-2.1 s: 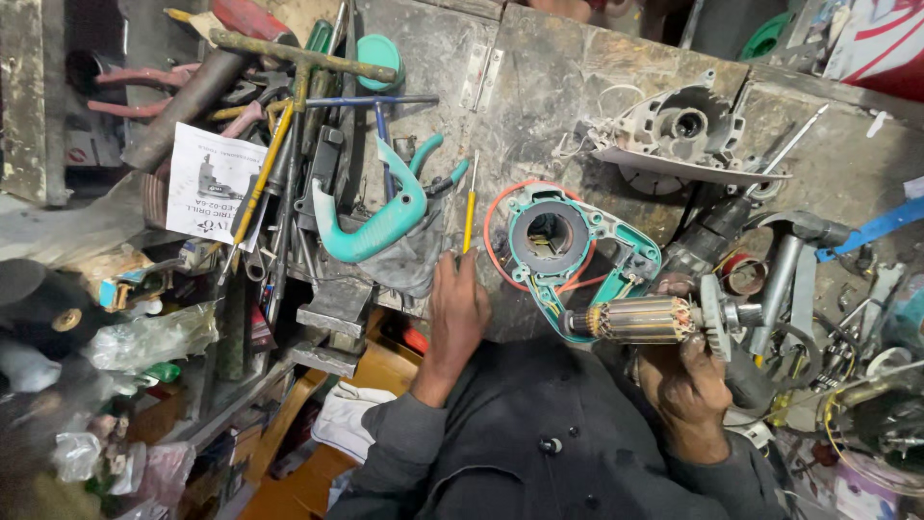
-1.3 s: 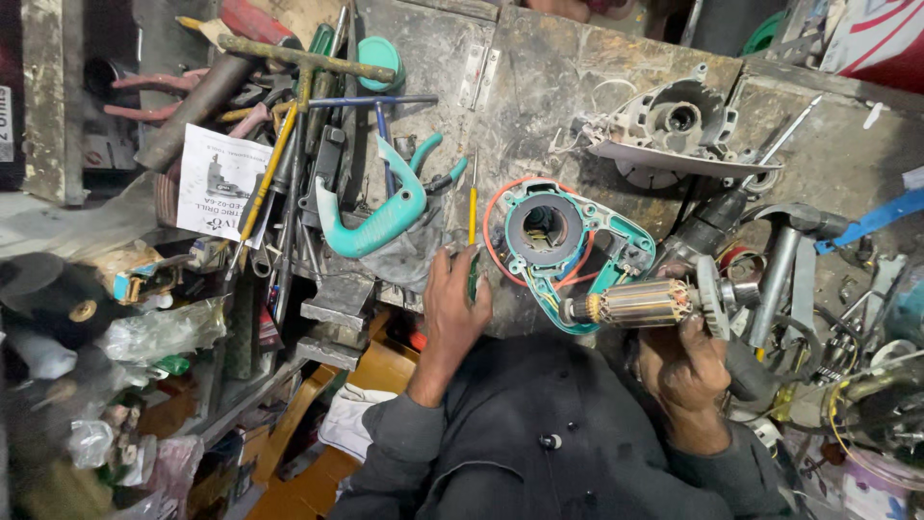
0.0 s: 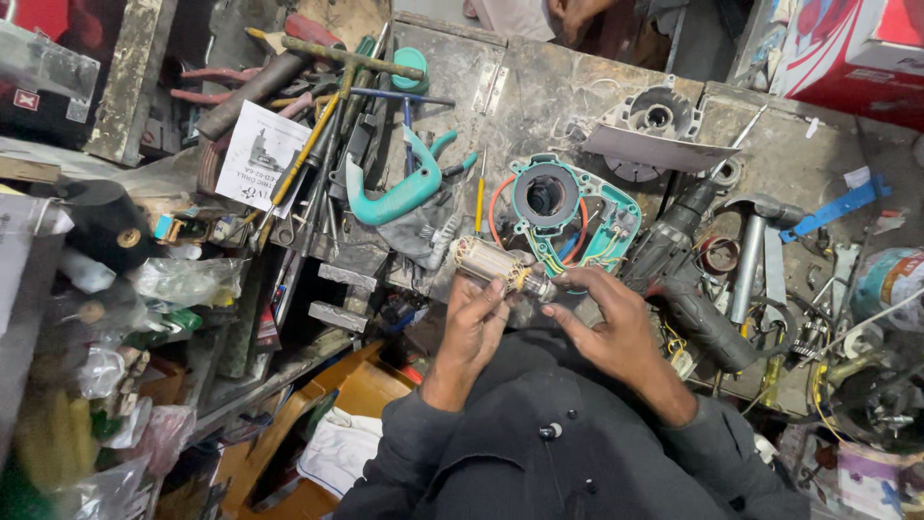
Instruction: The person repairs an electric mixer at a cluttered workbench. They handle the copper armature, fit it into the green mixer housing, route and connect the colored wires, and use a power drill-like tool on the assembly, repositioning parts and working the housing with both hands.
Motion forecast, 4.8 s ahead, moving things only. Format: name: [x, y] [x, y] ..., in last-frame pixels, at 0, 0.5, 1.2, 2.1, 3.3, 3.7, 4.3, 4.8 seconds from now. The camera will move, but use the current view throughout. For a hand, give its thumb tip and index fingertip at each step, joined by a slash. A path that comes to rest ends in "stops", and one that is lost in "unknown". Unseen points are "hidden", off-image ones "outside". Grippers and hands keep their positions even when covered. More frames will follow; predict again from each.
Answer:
copper armature with fan: [491, 264] [481, 223] [472, 204] [471, 215] [470, 220] [464, 212] [454, 228] [451, 223]
teal motor housing with stator: [570, 214] [565, 221] [554, 200] [548, 209] [552, 231] [547, 225] [539, 238] [534, 234]
left hand: [498, 281]/[495, 249] [521, 229]/[499, 213] [510, 212]/[490, 190] [503, 224]/[487, 198] [503, 230]/[486, 215] [500, 217]/[488, 209] [490, 234]/[468, 206] [486, 230]/[469, 208]
right hand: [548, 312]/[562, 279] [587, 235]/[619, 195] [597, 208]/[611, 175] [590, 222]/[603, 188] [635, 254]/[660, 226] [755, 291]/[772, 277] [734, 280]/[743, 272] [690, 273]/[701, 261]

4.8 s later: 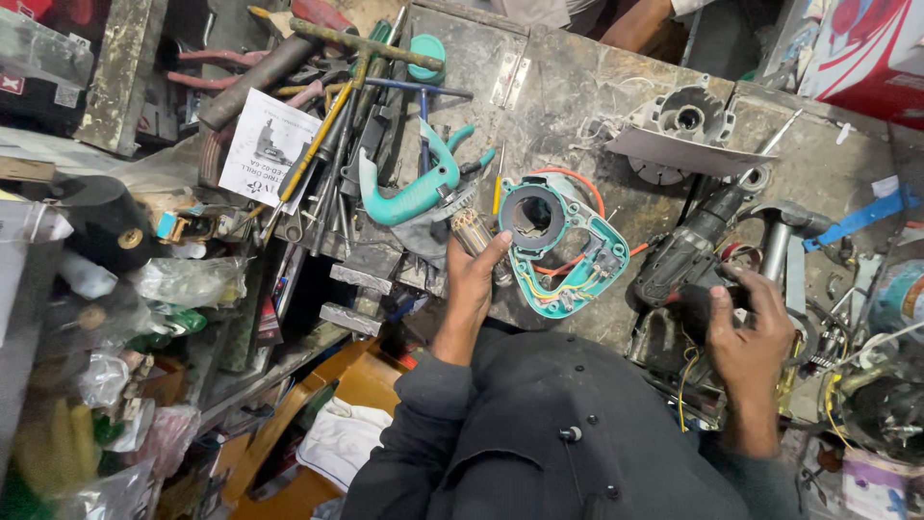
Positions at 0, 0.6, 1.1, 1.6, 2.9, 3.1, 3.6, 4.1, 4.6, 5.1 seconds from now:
copper armature with fan: [471, 228] [471, 228] [484, 214] [492, 216] [474, 211] [475, 205] [488, 207] [482, 214] stops
teal motor housing with stator: [560, 243] [561, 238] [577, 227] [583, 227] [600, 223] stops
yellow and black test leads: [686, 368] [686, 368] [686, 368] [686, 368] [686, 368] [686, 368] [696, 358] [714, 360] [680, 385] [666, 387]
left hand: [508, 237]/[490, 212] [512, 234]/[489, 204] [526, 219]/[502, 200] [534, 223]/[511, 205] [487, 222]/[456, 214] [487, 217]/[458, 208] [503, 228]/[471, 194] [563, 298]/[554, 277] [659, 330]/[664, 336] [653, 291]/[660, 319]
right hand: [720, 288]/[732, 275] [659, 282]/[667, 260] [645, 278]/[660, 243] [650, 277]/[665, 243] [806, 346]/[811, 326] [831, 386]/[814, 376] [682, 365]/[685, 365] [718, 383]/[710, 389] [684, 413]/[690, 412] [644, 417]/[653, 400]

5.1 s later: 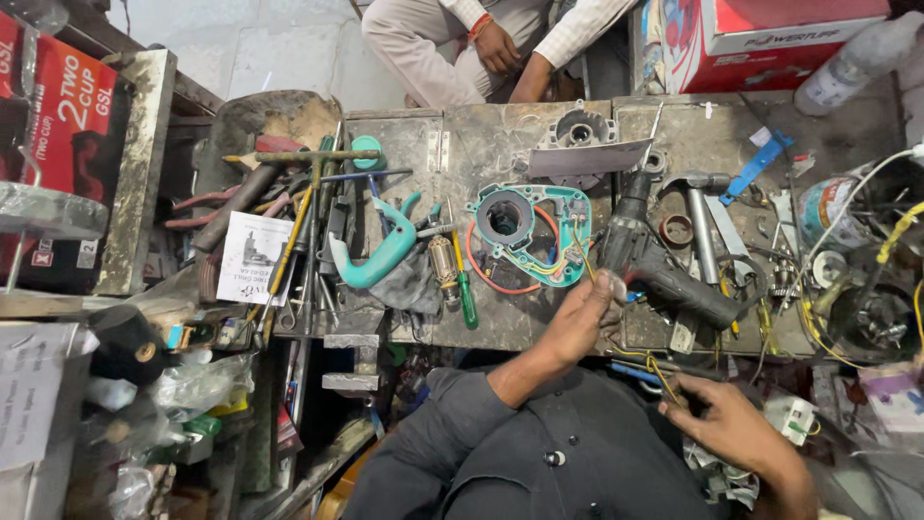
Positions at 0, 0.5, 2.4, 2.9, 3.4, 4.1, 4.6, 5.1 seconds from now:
yellow and black test leads: [644, 355] [655, 381] [574, 345] [572, 347] [587, 347] [568, 334] [578, 344] [589, 335]
left hand: [605, 278]/[622, 301] [628, 300]/[626, 310] [505, 309]/[507, 310] [511, 311]/[514, 313] [537, 310]/[539, 306] [547, 310]/[553, 300] [542, 311]/[552, 314] [541, 306]/[553, 309]
right hand: [658, 407]/[663, 390] [686, 444]/[694, 433] unknown

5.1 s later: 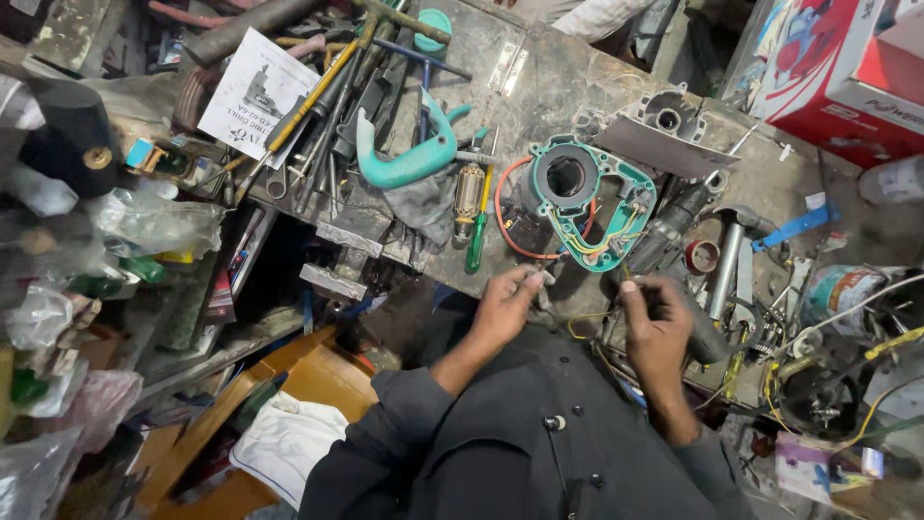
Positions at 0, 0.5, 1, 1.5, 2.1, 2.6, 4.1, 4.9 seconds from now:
yellow and black test leads: [585, 328] [605, 318] [595, 316] [597, 318] [596, 320] [593, 320] [611, 308] [614, 305]
left hand: [539, 280]/[548, 286] [550, 253]/[558, 250] [547, 249]/[555, 237] [543, 246]/[550, 245] [544, 244]/[550, 246] [542, 251]/[550, 242] [545, 258]/[554, 247] [550, 253]/[556, 248]
right hand: [628, 286]/[629, 286] [667, 277]/[663, 281] [655, 279]/[650, 287] [648, 275]/[644, 285] [648, 276]/[642, 286] [645, 274]/[643, 283] [654, 238]/[668, 256] [650, 234]/[668, 245]

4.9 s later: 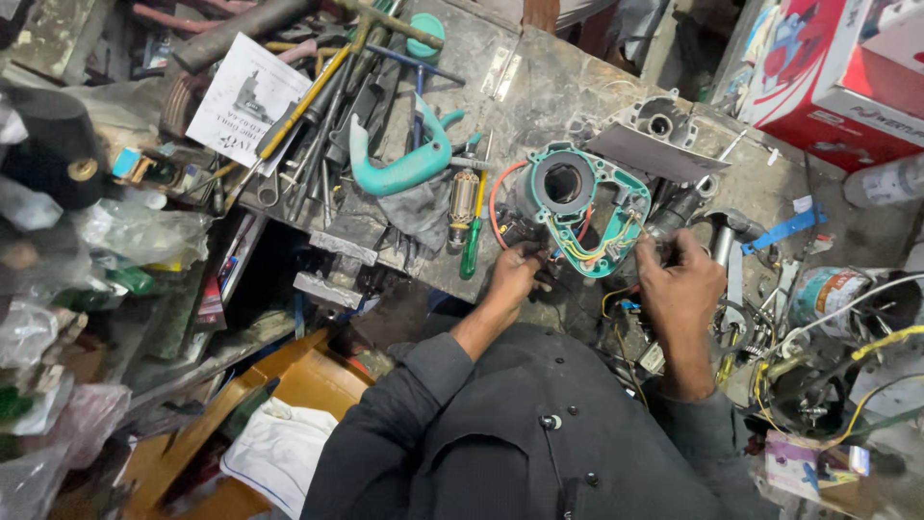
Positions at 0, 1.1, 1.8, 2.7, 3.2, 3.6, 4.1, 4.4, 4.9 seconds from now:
yellow and black test leads: [608, 308] [542, 289] [532, 264] [563, 319] [552, 265] [546, 257] [576, 213] [589, 211] [588, 215]
left hand: [543, 256]/[549, 251] [471, 216]/[468, 201] [514, 276]/[530, 264] [507, 244]/[520, 241] [478, 154]/[495, 136] [498, 111]/[505, 95] [534, 113]/[541, 100] [539, 122]/[546, 113] [543, 144]/[547, 131]
right hand: [643, 238]/[660, 249] [618, 267]/[639, 258] [534, 294]/[543, 277] [605, 269]/[613, 252] [643, 244]/[662, 232] [642, 239]/[651, 232] [682, 234]/[685, 231] [703, 250]/[706, 244] [691, 246]/[694, 246]

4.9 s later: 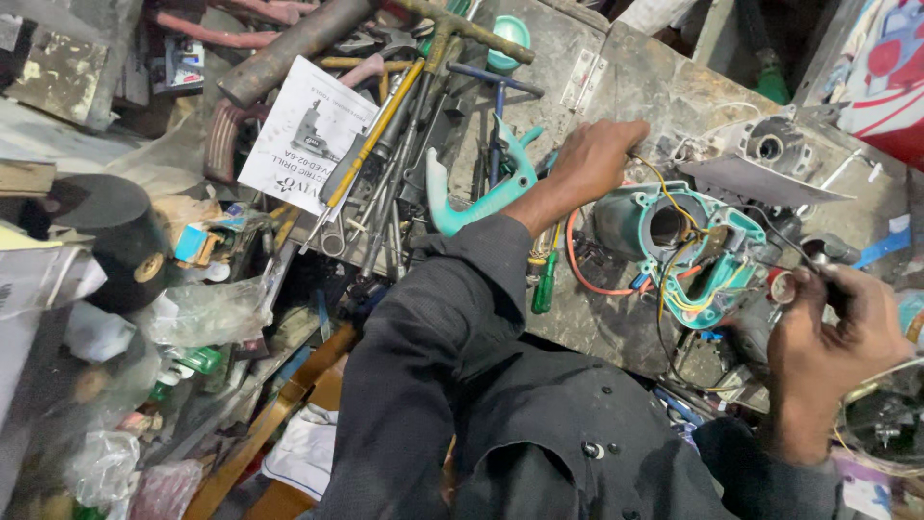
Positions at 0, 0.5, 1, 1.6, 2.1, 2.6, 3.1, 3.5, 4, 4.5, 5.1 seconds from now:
yellow and black test leads: [681, 243] [654, 261] [644, 266] [649, 267] [648, 266] [623, 261] [618, 259] [610, 260] [607, 252] [610, 255] [615, 250]
left hand: [626, 155]/[632, 142] [606, 162]/[617, 150] [613, 166]/[612, 160] [613, 167]/[616, 160] [614, 168]/[614, 157] [602, 165]/[618, 151] [608, 165]/[620, 151] [608, 165]/[622, 152] [612, 165]/[628, 151] [618, 161]/[627, 149] [619, 160]/[626, 144]
right hand: [811, 290]/[817, 291] [781, 274]/[796, 279] [770, 272]/[790, 273] [767, 268]/[787, 269] [770, 268]/[790, 268] [711, 241]/[725, 234] [688, 226]/[701, 222] [692, 237]/[695, 229] [682, 255]/[680, 224] [687, 244]/[680, 222] [672, 217]/[687, 206]

